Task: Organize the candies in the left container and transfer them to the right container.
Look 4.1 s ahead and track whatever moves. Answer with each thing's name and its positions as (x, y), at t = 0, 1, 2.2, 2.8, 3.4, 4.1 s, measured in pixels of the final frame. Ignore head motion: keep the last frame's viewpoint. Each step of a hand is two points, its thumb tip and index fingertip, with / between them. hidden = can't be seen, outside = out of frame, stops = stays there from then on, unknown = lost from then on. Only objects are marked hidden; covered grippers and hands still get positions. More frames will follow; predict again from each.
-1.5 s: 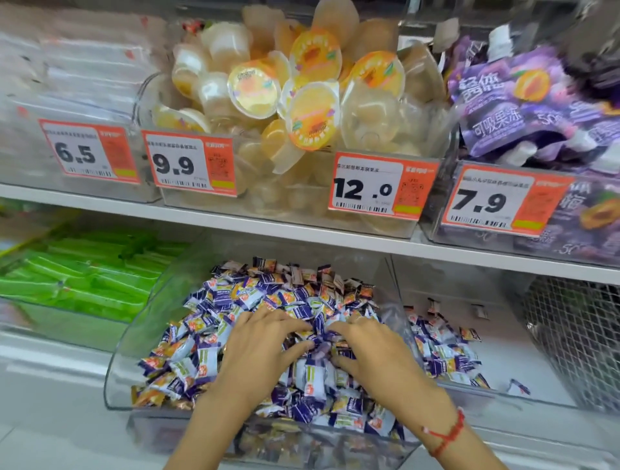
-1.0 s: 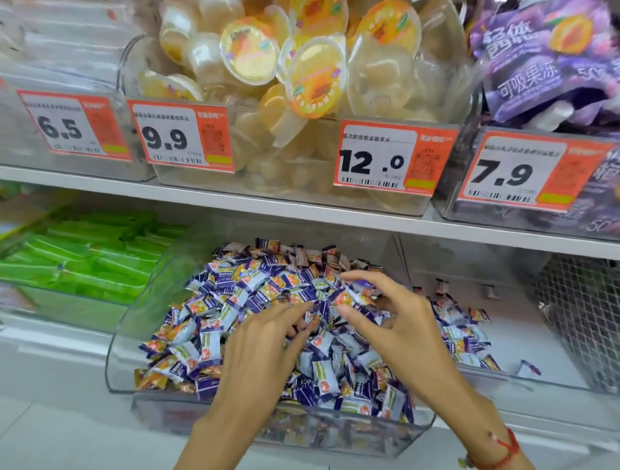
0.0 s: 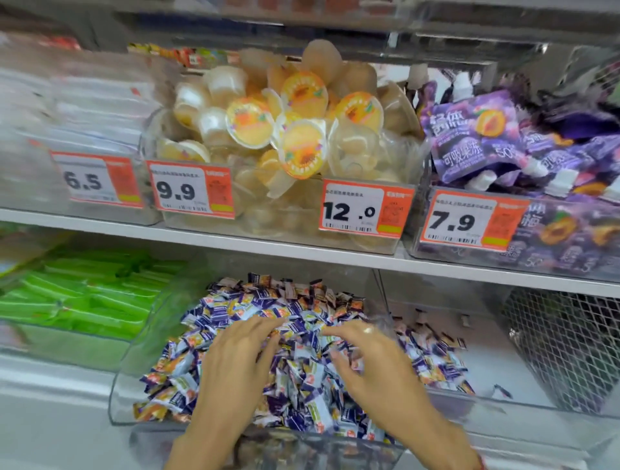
left hand: (280, 347)/(285, 324) (306, 338)/(311, 326) (288, 375)/(287, 343) (301, 341)/(308, 316) (291, 343)/(292, 319) (288, 346)/(287, 320)
right hand: (326, 346)/(316, 320) (338, 351)/(329, 321) (290, 366)/(303, 318) (319, 395)/(310, 341) (324, 340)/(317, 322) (423, 339)/(405, 320)

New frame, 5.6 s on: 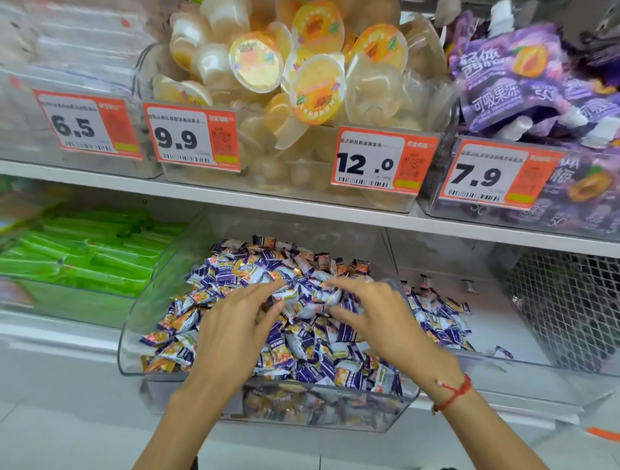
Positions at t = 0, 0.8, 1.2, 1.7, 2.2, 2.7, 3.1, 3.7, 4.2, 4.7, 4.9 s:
purple and white wrapped candy: hidden (371, 299) (435, 285) hidden hidden hidden hidden hidden hidden hidden hidden
handful of purple and white wrapped candies: hidden hidden hidden hidden hidden hidden hidden (332, 312) (385, 283) (335, 277) (337, 279)
left hand: (284, 305)/(285, 278) (373, 308)/(370, 275) (436, 293)/(438, 271) (316, 314)/(317, 283) (286, 312)/(283, 287) (252, 292)/(251, 283) (287, 316)/(289, 297) (319, 324)/(316, 306) (310, 301)/(314, 281) (329, 288)/(320, 266) (330, 287)/(326, 266)
right hand: (325, 307)/(320, 277) (430, 297)/(435, 281) (456, 304)/(434, 285) (443, 306)/(424, 296) (307, 269)/(316, 252) (297, 285)/(292, 271) (344, 339)/(313, 308) (323, 322)/(319, 298) (368, 284)/(359, 267) (325, 268)/(321, 259) (333, 268)/(312, 273)

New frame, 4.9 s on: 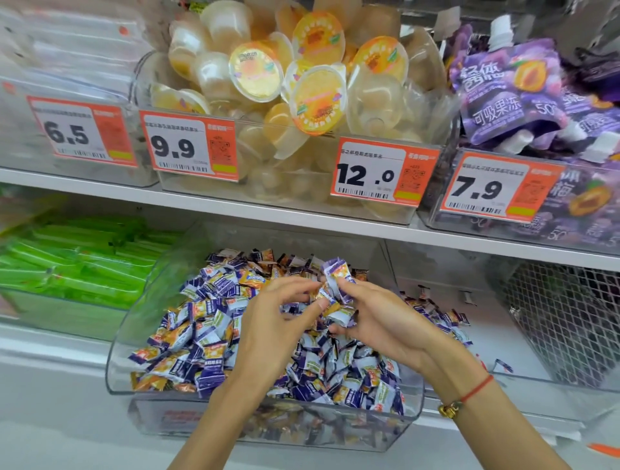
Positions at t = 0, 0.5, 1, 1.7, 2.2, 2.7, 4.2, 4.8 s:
handful of purple and white wrapped candies: (336, 292) (436, 322) hidden hidden hidden hidden hidden hidden
small bunch of purple and white candies: hidden hidden hidden hidden (341, 320) (453, 283) hidden hidden
left hand: (329, 300)/(325, 279) (308, 300)/(307, 283) (267, 315)/(273, 302) (319, 353)/(315, 313) (297, 317)/(299, 304) (321, 319)/(323, 304) (282, 355)/(280, 335) (373, 310)/(376, 291)
right hand: (331, 281)/(310, 285) (428, 326)/(416, 289) (338, 305)/(341, 286) (336, 355)/(331, 308) (324, 325)/(326, 301) (433, 286)/(434, 271) (335, 310)/(316, 284) (452, 293)/(437, 277)

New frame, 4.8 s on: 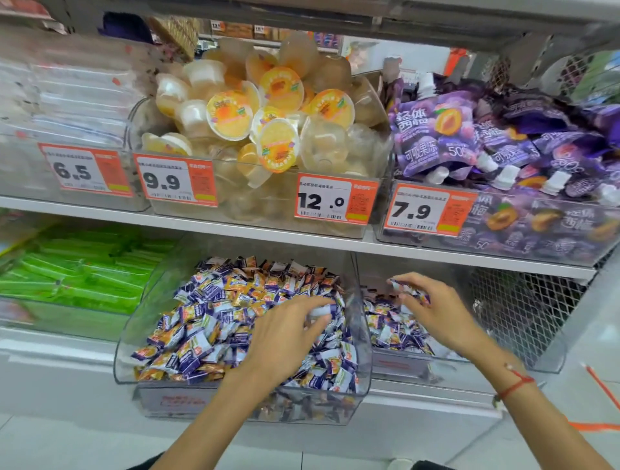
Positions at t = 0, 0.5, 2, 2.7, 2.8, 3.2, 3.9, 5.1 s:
purple and white wrapped candy: (322, 311) (353, 302) hidden hidden hidden hidden hidden hidden
purple and white wrapped candy: hidden hidden hidden (312, 317) (341, 310) hidden hidden hidden
left hand: (330, 311)/(335, 295) (355, 303)/(366, 280) (267, 335)/(274, 313) (314, 320)/(319, 306) (342, 312)/(349, 297) (358, 312)/(367, 292) (226, 348)/(222, 336) (279, 349)/(283, 329)
right hand: (400, 294)/(388, 281) (424, 332)/(410, 315) (308, 350)/(291, 329) (396, 308)/(393, 297) (404, 306)/(404, 289) (412, 331)/(401, 310) (283, 320)/(291, 291) (297, 326)/(303, 324)

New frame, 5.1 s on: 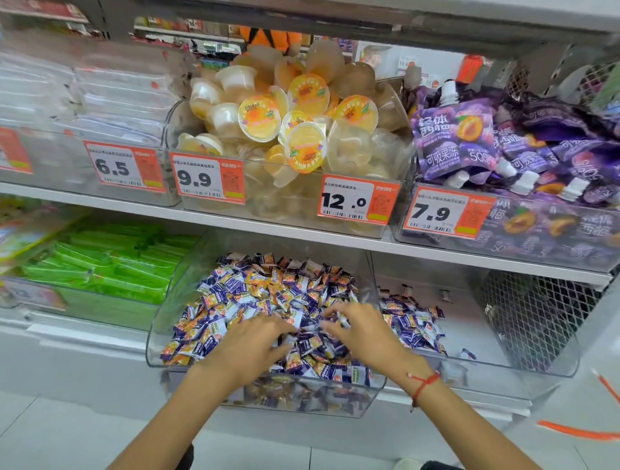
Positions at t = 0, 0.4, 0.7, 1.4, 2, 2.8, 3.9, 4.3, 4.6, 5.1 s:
small bunch of purple and white candies: hidden (333, 308) (367, 314) (423, 293) hidden hidden hidden hidden hidden hidden
purple and white wrapped candy: hidden (288, 329) (301, 328) (319, 323) (375, 317) hidden hidden hidden hidden hidden
left hand: (298, 341)/(301, 323) (302, 330)/(292, 318) (314, 330)/(303, 317) (332, 323)/(324, 312) (366, 314)/(372, 306) (268, 337)/(270, 317) (305, 324)/(308, 318) (261, 320)/(254, 313) (269, 330)/(266, 302) (265, 325)/(271, 296)
right hand: (316, 320)/(321, 319) (322, 321)/(317, 304) (353, 322)/(343, 301) (415, 307)/(416, 284) (370, 322)/(361, 295) (308, 348)/(318, 304) (412, 331)/(408, 298) (320, 297)/(315, 279) (318, 297)/(332, 285) (328, 351)/(289, 330)

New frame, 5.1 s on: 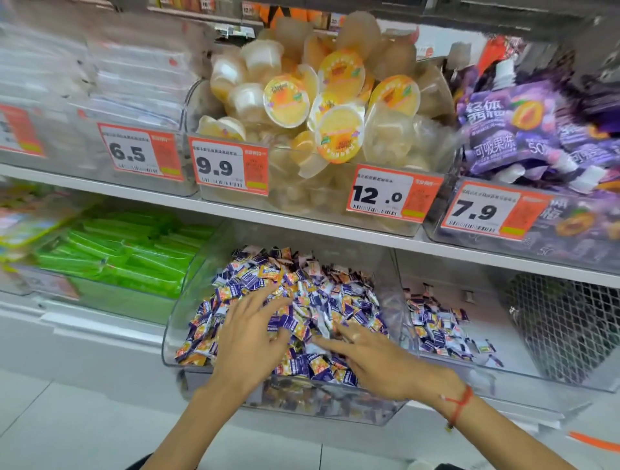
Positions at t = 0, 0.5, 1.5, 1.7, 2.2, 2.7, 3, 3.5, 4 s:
purple and white wrapped candy: hidden hidden (432, 305) (466, 291) hidden hidden hidden hidden hidden
purple and white wrapped candy: hidden hidden (330, 303) (413, 305) hidden hidden hidden hidden hidden
small bunch of purple and white candies: hidden hidden hidden hidden hidden hidden (345, 316) (391, 292) hidden
left hand: (285, 325)/(291, 294) (331, 340)/(332, 326) (342, 306)/(326, 324) (424, 300)/(405, 312) (328, 325)/(334, 296) (282, 330)/(294, 304) (302, 300)/(310, 285) (334, 359)/(329, 344) (320, 328)/(317, 313)
right hand: (351, 355)/(309, 331) (350, 343)/(333, 285) (418, 311)/(420, 308) (455, 302)/(458, 291) (429, 331)/(418, 315) (334, 354)/(328, 311) (330, 321)/(325, 314) (375, 293)/(371, 293) (428, 301)/(421, 273)

